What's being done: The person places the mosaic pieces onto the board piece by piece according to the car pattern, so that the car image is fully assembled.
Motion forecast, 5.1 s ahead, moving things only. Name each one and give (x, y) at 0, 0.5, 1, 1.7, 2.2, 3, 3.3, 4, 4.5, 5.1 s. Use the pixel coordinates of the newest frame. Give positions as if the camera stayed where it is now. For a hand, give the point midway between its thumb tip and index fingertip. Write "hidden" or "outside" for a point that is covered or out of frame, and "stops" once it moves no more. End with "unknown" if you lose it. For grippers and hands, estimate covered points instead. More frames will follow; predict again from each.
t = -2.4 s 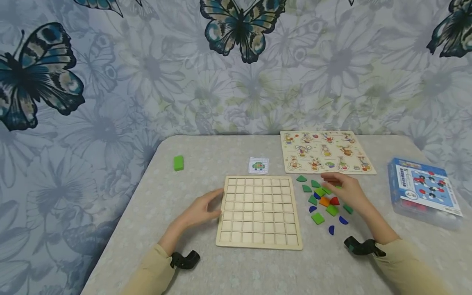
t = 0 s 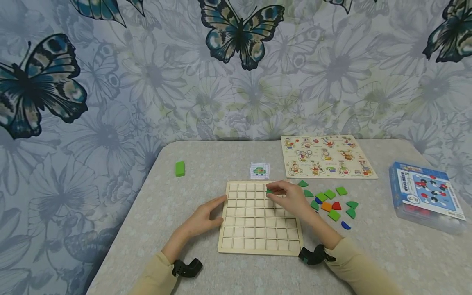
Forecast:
dark green quarter-circle tile: (270, 193) (268, 201) stops
light green square tile: (341, 191) (341, 191) (341, 191) (341, 191) (341, 191) (340, 190) (340, 189) (314, 177) (276, 182) (261, 194)
right hand: (261, 192) (258, 201) (258, 202) (262, 194) (318, 174) (334, 190) (334, 188) (308, 177) (271, 182) (254, 193)

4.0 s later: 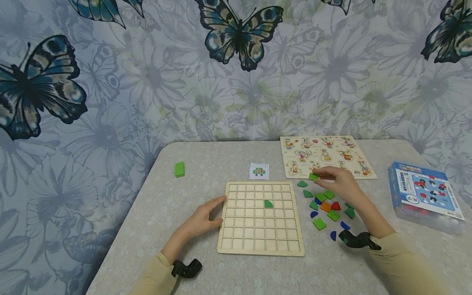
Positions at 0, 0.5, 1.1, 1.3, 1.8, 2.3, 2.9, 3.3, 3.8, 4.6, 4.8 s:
light green square tile: (313, 177) (276, 182) (261, 194) (260, 197) (261, 203) stops
right hand: (307, 177) (270, 182) (254, 193) (254, 196) (253, 203) (252, 204) (264, 183) (293, 174) (296, 184) stops

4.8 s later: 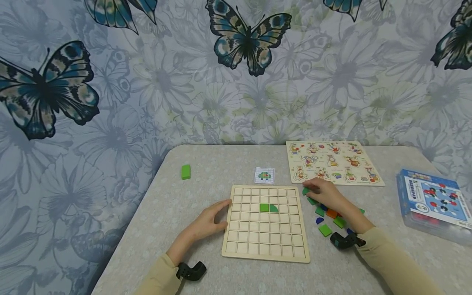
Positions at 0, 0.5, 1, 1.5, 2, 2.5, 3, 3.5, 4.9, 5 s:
dark green quarter-circle tile: (306, 191) (303, 186) (270, 190) (257, 200) (256, 207) stops
right hand: (298, 190) (297, 185) (266, 189) (252, 200) (250, 207) (249, 208) (249, 205) (266, 188) (305, 200) (305, 200)

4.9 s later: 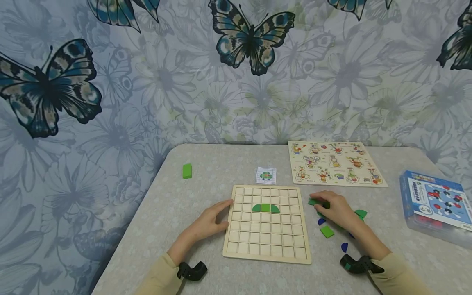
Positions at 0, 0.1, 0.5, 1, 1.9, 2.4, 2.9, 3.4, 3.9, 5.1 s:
dark green quarter-circle tile: (313, 202) (314, 201) (313, 198) (287, 192) (246, 207) (244, 214) stops
right hand: (306, 201) (306, 201) (307, 197) (282, 192) (240, 207) (239, 213) (239, 216) (239, 216) (246, 209) (332, 202)

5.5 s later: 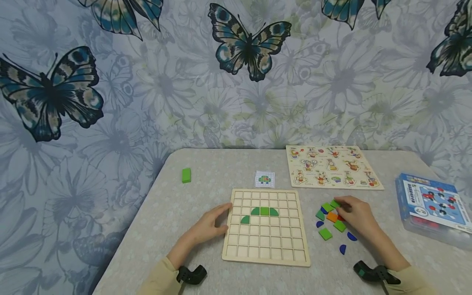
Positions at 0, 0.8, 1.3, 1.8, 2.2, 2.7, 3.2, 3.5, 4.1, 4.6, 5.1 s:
light green square tile: (335, 204) (297, 200) (258, 211) (254, 218) stops
right hand: (330, 204) (292, 199) (252, 211) (249, 217) (248, 218) (263, 212) (320, 209) (327, 215) (324, 216) (323, 216) (322, 212)

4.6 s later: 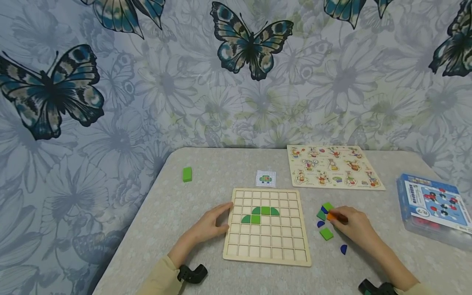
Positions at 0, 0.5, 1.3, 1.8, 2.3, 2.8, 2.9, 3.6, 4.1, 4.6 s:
orange square tile: (332, 216) (331, 212) (272, 206) (265, 218) stops
right hand: (323, 216) (323, 212) (265, 207) (256, 218) (256, 219) (256, 219) (257, 218) (329, 203) (337, 216) (335, 212)

